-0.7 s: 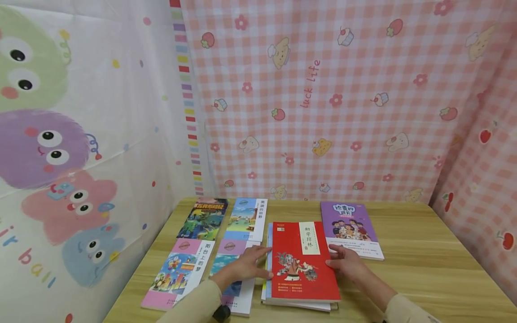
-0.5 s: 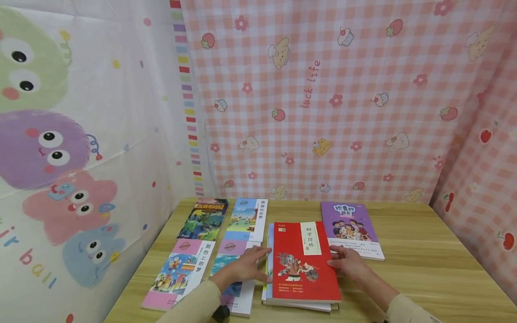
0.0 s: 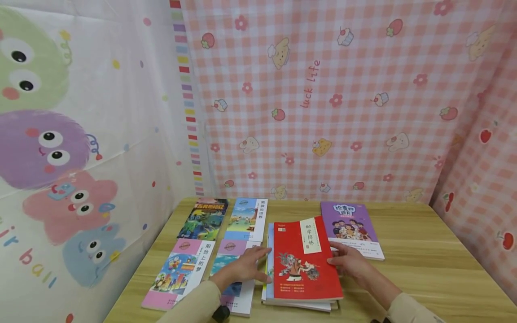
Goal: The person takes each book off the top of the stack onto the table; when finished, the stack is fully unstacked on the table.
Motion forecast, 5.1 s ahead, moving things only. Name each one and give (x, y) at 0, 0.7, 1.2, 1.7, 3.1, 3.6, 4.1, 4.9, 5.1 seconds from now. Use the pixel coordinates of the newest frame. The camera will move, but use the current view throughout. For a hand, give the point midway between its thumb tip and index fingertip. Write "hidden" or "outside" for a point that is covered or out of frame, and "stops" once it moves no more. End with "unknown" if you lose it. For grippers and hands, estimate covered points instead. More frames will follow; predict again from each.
red book: (305, 259) (307, 257) (313, 252) (329, 241) hidden hidden (402, 233) stops
blue fairy tale book: hidden (279, 264) (279, 264) (279, 264) (279, 264) (279, 264) (279, 264) (299, 264) (302, 264)
right hand: (323, 248) (326, 245) (331, 239) (347, 230) unknown

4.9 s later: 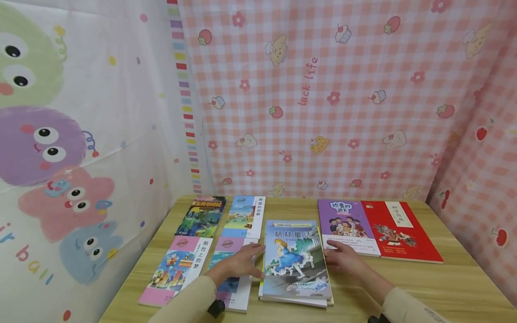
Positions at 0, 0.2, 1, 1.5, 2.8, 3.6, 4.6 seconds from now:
blue fairy tale book: (295, 260) (298, 260) (300, 259) (307, 259) (374, 293) (371, 290) (371, 290)
right hand: (322, 243) (321, 243) (321, 242) (328, 241) (394, 278) (394, 266) (326, 251)

